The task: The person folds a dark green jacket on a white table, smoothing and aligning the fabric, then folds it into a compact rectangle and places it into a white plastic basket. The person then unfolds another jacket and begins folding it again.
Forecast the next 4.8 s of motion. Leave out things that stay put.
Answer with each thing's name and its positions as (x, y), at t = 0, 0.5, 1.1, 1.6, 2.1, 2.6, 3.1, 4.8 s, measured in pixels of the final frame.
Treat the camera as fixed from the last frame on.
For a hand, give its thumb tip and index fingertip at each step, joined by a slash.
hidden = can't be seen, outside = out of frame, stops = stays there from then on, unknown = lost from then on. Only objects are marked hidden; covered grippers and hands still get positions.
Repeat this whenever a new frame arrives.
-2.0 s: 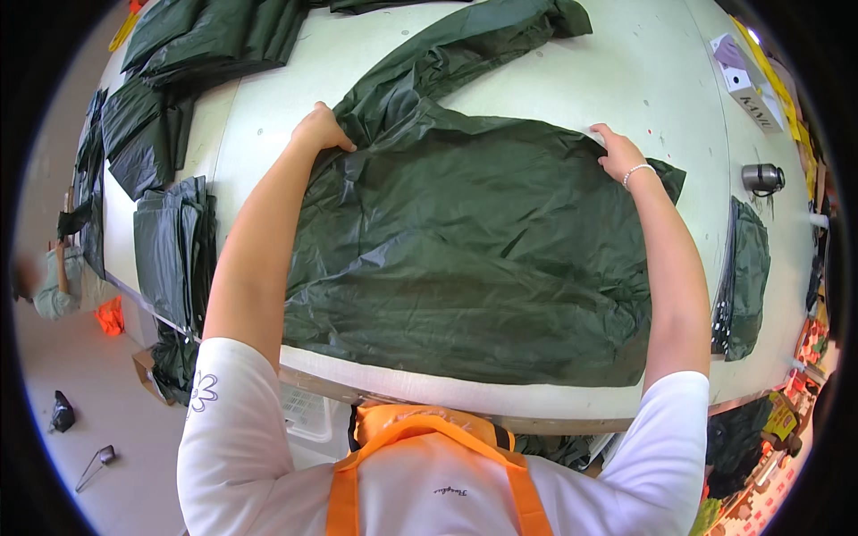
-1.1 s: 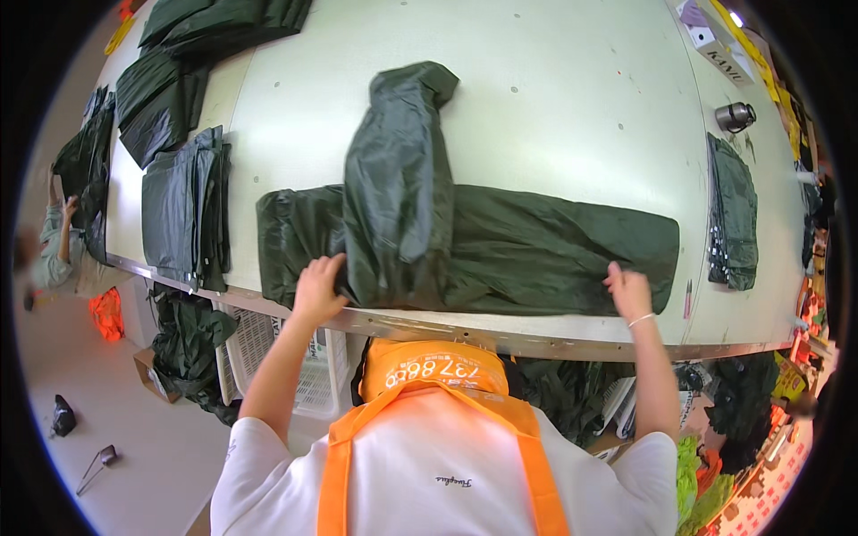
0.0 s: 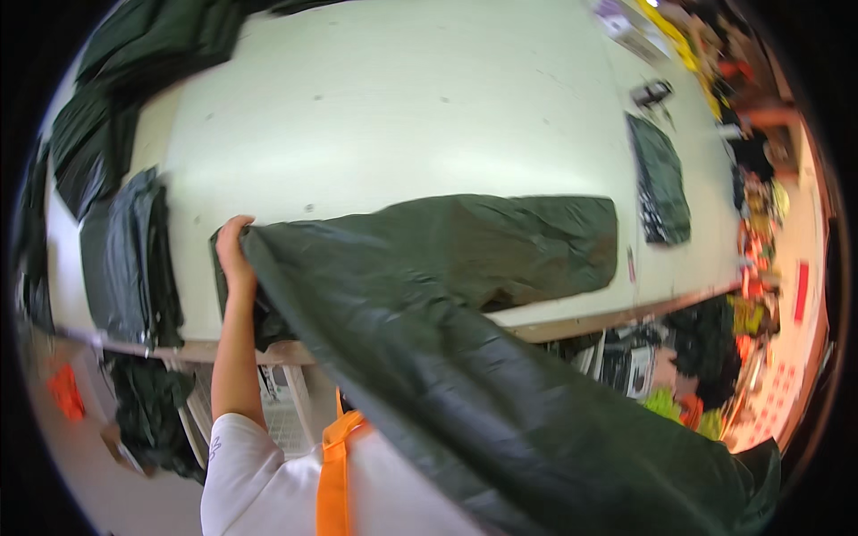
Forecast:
dark green jacket: (429, 275) (460, 252) (479, 250) (452, 265) (458, 255) (449, 245) (451, 238) (422, 241)
left hand: (251, 235)/(248, 221) (227, 229)/(232, 208) (383, 278)/(367, 225) (383, 283)/(351, 230) (340, 233)/(317, 202) (398, 223)/(376, 186) (526, 265)/(528, 228) (435, 211)/(442, 220)
right hand: (768, 440)/(765, 440) (626, 246)/(628, 242) (587, 221)/(574, 220) (659, 248)/(677, 248) (595, 244)/(603, 216) (606, 239)/(615, 225) (598, 245)/(604, 232) (480, 242)/(500, 212)

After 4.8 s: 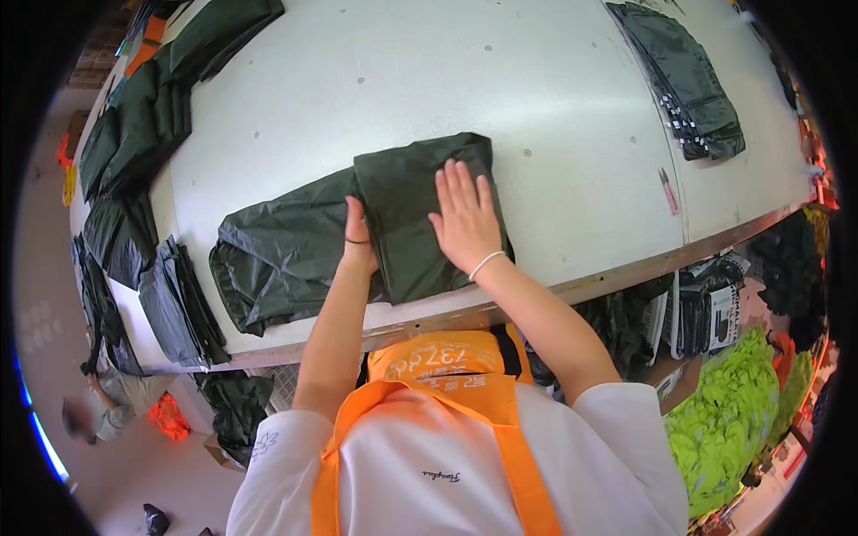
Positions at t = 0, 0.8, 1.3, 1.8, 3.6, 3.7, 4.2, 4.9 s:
dark green jacket: (375, 230) (354, 236) (352, 231) (348, 241) (286, 268) stops
folded dark green trousers: (121, 239) (121, 239) (121, 239) (121, 239) (122, 270) (120, 270) (153, 244) (400, 223)
left hand: (375, 198)/(400, 200) (430, 227)/(393, 168) (435, 230)/(403, 170) (436, 232)/(398, 171) (235, 291)/(224, 283) (234, 291)/(223, 282) (188, 289)/(207, 259) (332, 226)/(356, 225)
right hand: (431, 214)/(442, 174) (449, 173)/(459, 136) (517, 161)/(509, 164) (542, 327)/(541, 304) (143, 242)/(151, 220) (141, 244)/(150, 228) (203, 213)/(205, 213) (487, 201)/(507, 189)

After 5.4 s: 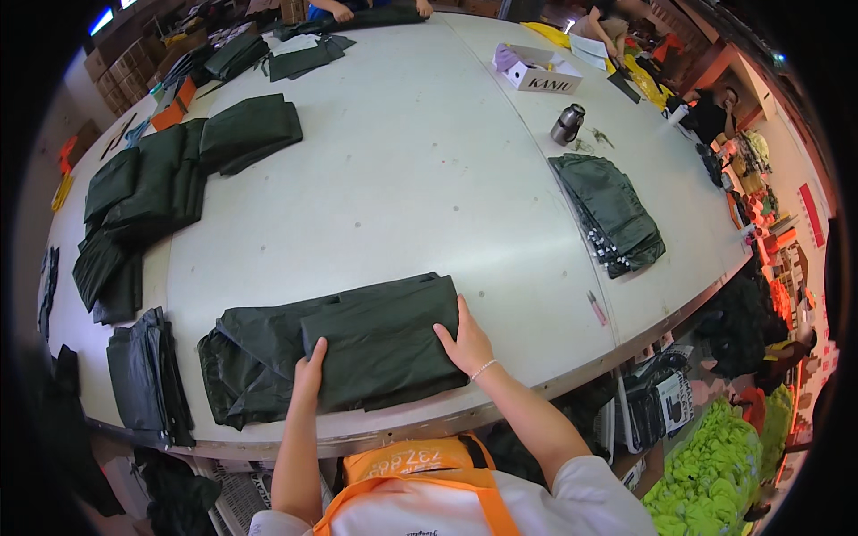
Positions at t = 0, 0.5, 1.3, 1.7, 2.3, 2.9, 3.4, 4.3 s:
dark green jacket: (268, 359) (268, 359) (282, 361) (288, 355) (372, 325) (383, 341) (373, 368) (378, 378)
folded dark green trousers: (382, 346) (380, 352) (364, 348) (364, 348) (364, 348) hidden hidden hidden
left hand: (322, 340)/(325, 352) (316, 343)/(327, 353) (269, 362)/(248, 350) (236, 404)/(251, 407) (414, 387)/(411, 379) (337, 409)/(360, 388) (381, 365)/(354, 334) (359, 432)/(342, 433)
right hand: (439, 328)/(467, 295) (438, 342)/(462, 308) (377, 354)/(363, 322) (374, 369)/(352, 338) (416, 282)/(406, 289) (441, 363)/(459, 338) (384, 348)/(393, 310) (409, 396)/(442, 350)

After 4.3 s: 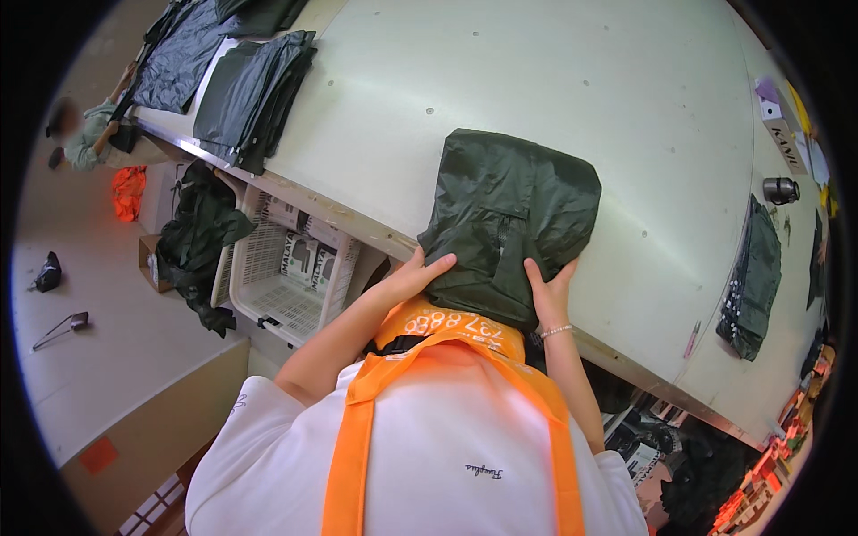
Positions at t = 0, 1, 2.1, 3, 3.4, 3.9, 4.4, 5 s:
dark green jacket: (507, 221) (429, 95) (540, 232) (458, 183) (484, 218) (472, 233) (471, 211) (443, 168)
dark green zippered storage pouch: (248, 100) (248, 100) (415, 117) (471, 100) (457, 113) (392, 120) (514, 114) (468, 102)
left hand: (450, 257)/(423, 245) (425, 191)/(430, 171) (438, 162)/(438, 157) (407, 167)/(418, 161) (435, 205)/(431, 204) (495, 151)/(487, 148) (401, 179)/(404, 132) (453, 200)/(458, 185)
right hand: (526, 260)/(579, 245) (428, 143)/(460, 118) (516, 291)/(552, 272) (452, 217)/(490, 199) (475, 203)/(510, 200) (445, 218)/(468, 198) (501, 173)/(522, 159) (462, 126)/(495, 143)

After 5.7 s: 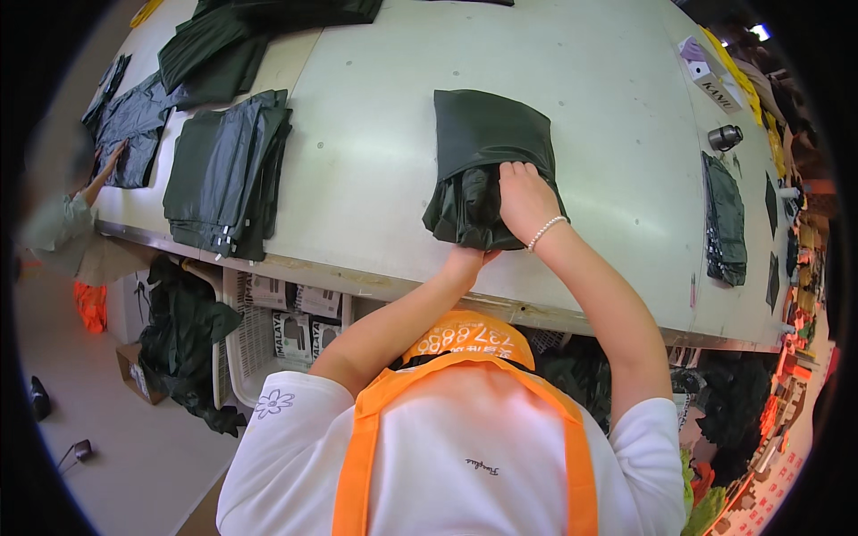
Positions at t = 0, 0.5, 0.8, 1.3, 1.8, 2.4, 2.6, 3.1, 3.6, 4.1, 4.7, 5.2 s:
dark green jacket: (476, 212) (474, 217) (482, 201) (540, 196) (542, 167) (569, 188) (558, 195) (554, 227) (540, 211) (532, 197) hidden hidden
dark green zippered storage pouch: (492, 141) (494, 142) (490, 138) (503, 134) (505, 128) (512, 136) (510, 136) (491, 172) (496, 160) (499, 151) (509, 192) (480, 239)
left hand: (485, 217)/(489, 210) (478, 214)/(483, 205) (475, 224)/(475, 209) (526, 244)/(541, 186) (523, 161)/(573, 144) (540, 189)/(576, 174) (521, 196)/(553, 190) (524, 249)/(534, 242) (511, 223)/(537, 213) (514, 209)/(533, 198) (530, 262)/(551, 246) (510, 240)/(516, 217)
right hand: (498, 186)/(507, 168) (493, 202)/(499, 183) (487, 250)/(488, 221) (514, 225)/(513, 211) (525, 216)/(518, 204) (524, 218)/(526, 216) (538, 230)/(545, 232) (558, 255)/(575, 250) (495, 264)/(496, 249) (477, 245)/(473, 243) (545, 279)/(543, 279) (556, 255)/(568, 240)

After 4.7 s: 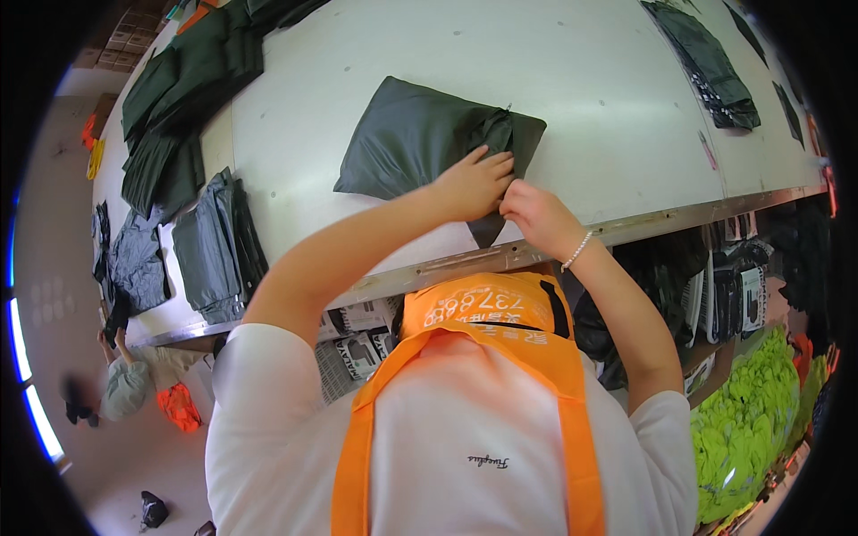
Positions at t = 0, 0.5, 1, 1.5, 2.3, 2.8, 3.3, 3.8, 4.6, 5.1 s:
dark green zippered storage pouch: (432, 147) (425, 206) (412, 205) (417, 205) (423, 207) (433, 211) (442, 210) (442, 211) (429, 205) (430, 198)
left hand: (496, 201)/(510, 175) (455, 191)/(449, 167) (465, 195)/(451, 161) (466, 178)/(460, 132) (469, 176)/(467, 135) (452, 157)/(431, 118) (459, 162)/(438, 134) (448, 128)/(444, 134) (481, 155)/(443, 141) (487, 149)/(453, 128)
right hand: (509, 213)/(507, 214) (515, 182)/(516, 161) (457, 178)/(451, 173) (473, 186)/(471, 174) (496, 233)/(494, 229) (481, 154)/(480, 148) (454, 119)/(451, 124) (450, 125)/(452, 131) (488, 184)/(486, 185) (535, 240)/(528, 232)

